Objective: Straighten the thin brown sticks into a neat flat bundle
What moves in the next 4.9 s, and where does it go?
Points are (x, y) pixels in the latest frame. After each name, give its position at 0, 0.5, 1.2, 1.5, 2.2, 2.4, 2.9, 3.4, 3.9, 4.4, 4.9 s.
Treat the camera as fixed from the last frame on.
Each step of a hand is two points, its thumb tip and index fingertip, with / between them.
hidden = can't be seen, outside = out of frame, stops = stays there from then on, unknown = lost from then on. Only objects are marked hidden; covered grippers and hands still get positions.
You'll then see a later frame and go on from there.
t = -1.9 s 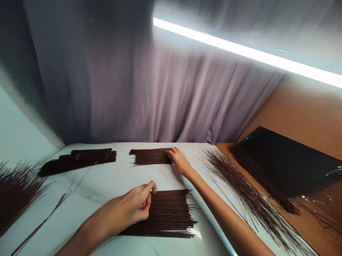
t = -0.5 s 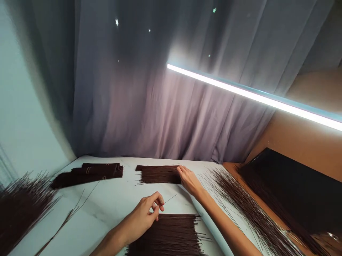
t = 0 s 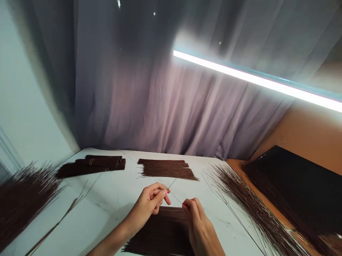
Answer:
thin brown stick: (168, 188) (170, 189) (170, 189) (172, 190) (180, 207) (174, 201) (173, 203) (170, 195) (163, 198) (164, 196) (173, 202)
thin brown stick: (173, 195) (168, 193) (169, 193) (168, 193) (187, 215) (186, 212) (184, 204) (182, 204) (184, 206) (180, 205) (177, 204)
left hand: (169, 189)/(169, 196) (171, 188)/(169, 198) (171, 190)/(171, 200) (172, 192)/(173, 202) (192, 223)/(187, 240) (185, 211)/(179, 228) (184, 214)/(180, 229) (179, 197)/(180, 215) (185, 208)/(178, 218) (183, 212)/(175, 220) (178, 203)/(172, 211)
right hand: (187, 207)/(182, 208) (187, 210)/(179, 209) (188, 210)/(182, 211) (189, 208)/(184, 213) (190, 208)/(191, 218) (194, 205)/(193, 215) (185, 198)/(187, 205) (193, 201)/(196, 211) (198, 208)/(199, 217) (182, 196)/(167, 187) (192, 196)/(186, 197)

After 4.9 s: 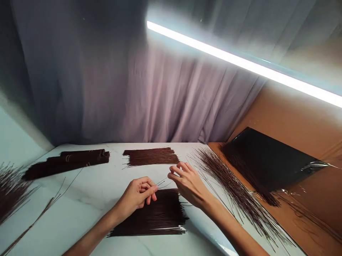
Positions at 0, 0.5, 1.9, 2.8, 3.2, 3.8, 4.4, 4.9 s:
thin brown stick: (157, 186) (159, 180) (166, 188) hidden hidden hidden hidden hidden
thin brown stick: (161, 187) (165, 179) (170, 190) hidden hidden hidden hidden hidden
thin brown stick: hidden hidden hidden (169, 189) (167, 188) (160, 182) (151, 174) (160, 174)
left hand: (161, 186)/(156, 193) (164, 182)/(160, 188) (154, 191)/(155, 196) (159, 204)/(159, 203) (161, 190)/(163, 194) (157, 184)/(155, 188) (152, 175)/(149, 181) (161, 175)/(159, 184)
right hand: (175, 178)/(170, 180) (166, 205)/(161, 203) (190, 198)/(184, 189) (186, 186)/(184, 190) (182, 180)/(179, 183) (159, 159)/(159, 153) (176, 165)/(174, 166) (176, 190)/(174, 194)

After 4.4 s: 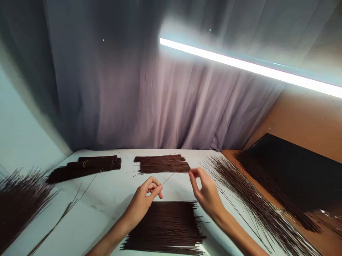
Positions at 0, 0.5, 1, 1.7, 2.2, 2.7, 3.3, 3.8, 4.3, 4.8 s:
thin brown stick: (163, 183) (173, 184) (170, 185) (174, 188) (179, 196) (173, 188) (175, 195) (170, 192) (173, 195) (176, 199)
thin brown stick: hidden (174, 187) (170, 188) (170, 190) (172, 193) (171, 191) (163, 190) (180, 191) (180, 195) (181, 199)
left hand: (164, 184)/(161, 190) (173, 185)/(172, 195) (172, 185)/(170, 197) (174, 190)/(173, 203) (179, 198)/(175, 212) (174, 191)/(171, 205) (177, 197)/(172, 207) (172, 193)/(167, 200) (180, 203)/(173, 210) (181, 212)/(176, 209)
right hand: (189, 174)/(186, 175) (190, 202)/(188, 207) (190, 204)/(186, 208) (189, 202)/(185, 207) (189, 218)/(187, 225) (188, 206)/(188, 216) (188, 207)/(188, 215) (195, 176)/(194, 181) (170, 188)/(155, 180) (193, 188)/(185, 190)

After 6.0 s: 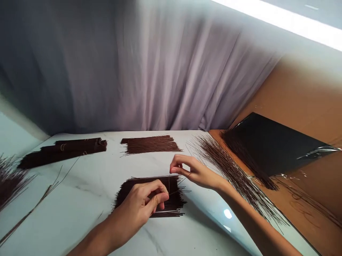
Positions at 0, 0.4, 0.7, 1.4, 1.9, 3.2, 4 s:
thin brown stick: (172, 194) (162, 169) (158, 166) (161, 171) (163, 167) (165, 162) hidden
thin brown stick: (169, 187) (164, 170) (162, 170) (166, 175) (166, 170) (169, 163) hidden
left hand: (168, 190)/(164, 202) (164, 174)/(161, 185) (162, 172)/(162, 184) (158, 171)/(165, 190) (162, 173)/(163, 179) (170, 167)/(167, 173) (150, 145)/(151, 145)
right hand: (172, 169)/(174, 174) (172, 168)/(170, 173) (171, 204)/(159, 200) (183, 173)/(182, 179) (181, 168)/(182, 171) (205, 171)/(200, 164) (234, 168)/(234, 167)

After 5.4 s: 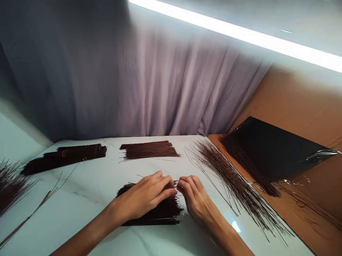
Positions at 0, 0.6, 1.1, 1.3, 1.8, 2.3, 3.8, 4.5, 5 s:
thin brown stick: (174, 182) (164, 169) (166, 173) (165, 174) (166, 173) (169, 176) (167, 183) (166, 181) (163, 180)
thin brown stick: hidden (178, 164) (161, 174) (161, 173) (161, 172) (171, 186) (175, 201) stops
left hand: (174, 187)/(172, 197) (163, 174)/(166, 184) (167, 172)/(167, 190) (166, 173)/(166, 191) (166, 174)/(168, 188) (168, 177)/(169, 193) (177, 205)/(170, 225) (177, 204)/(170, 224) (173, 197)/(169, 216)
right hand: (182, 188)/(175, 188) (199, 179)/(194, 180) (182, 196)/(175, 190) (182, 194)/(177, 190) (183, 195)/(178, 192) (182, 196)/(177, 193) (180, 192)/(178, 201) (175, 186)/(175, 195) (174, 192)/(174, 203)

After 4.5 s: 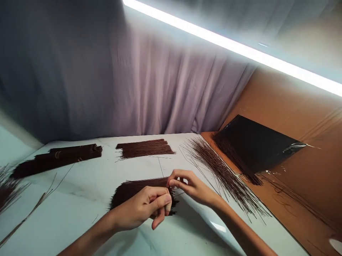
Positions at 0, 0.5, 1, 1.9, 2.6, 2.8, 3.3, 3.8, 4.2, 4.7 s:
thin brown stick: (162, 176) (160, 174) (156, 172) (152, 173) (150, 172) (151, 171) (158, 173) (165, 173) (160, 172) (157, 170)
thin brown stick: (169, 192) (169, 194) hidden hidden hidden hidden hidden (171, 179) (171, 177) (171, 171)
left hand: (173, 195)/(166, 213) (169, 189)/(165, 206) (164, 178)/(161, 196) (166, 187)/(163, 205) (162, 179)/(158, 189) (163, 178)/(159, 188) (162, 177)/(157, 187) (162, 177)/(156, 187) (161, 177)/(155, 186) (160, 175)/(156, 184)
right hand: (171, 180)/(170, 188) (170, 185)/(170, 195) (174, 195)/(174, 205) (177, 185)/(178, 193) (184, 173)/(182, 180) (182, 168)/(179, 172) (176, 165)/(166, 166) (182, 170)/(180, 162) (187, 166)/(189, 175) (203, 153)/(199, 155)

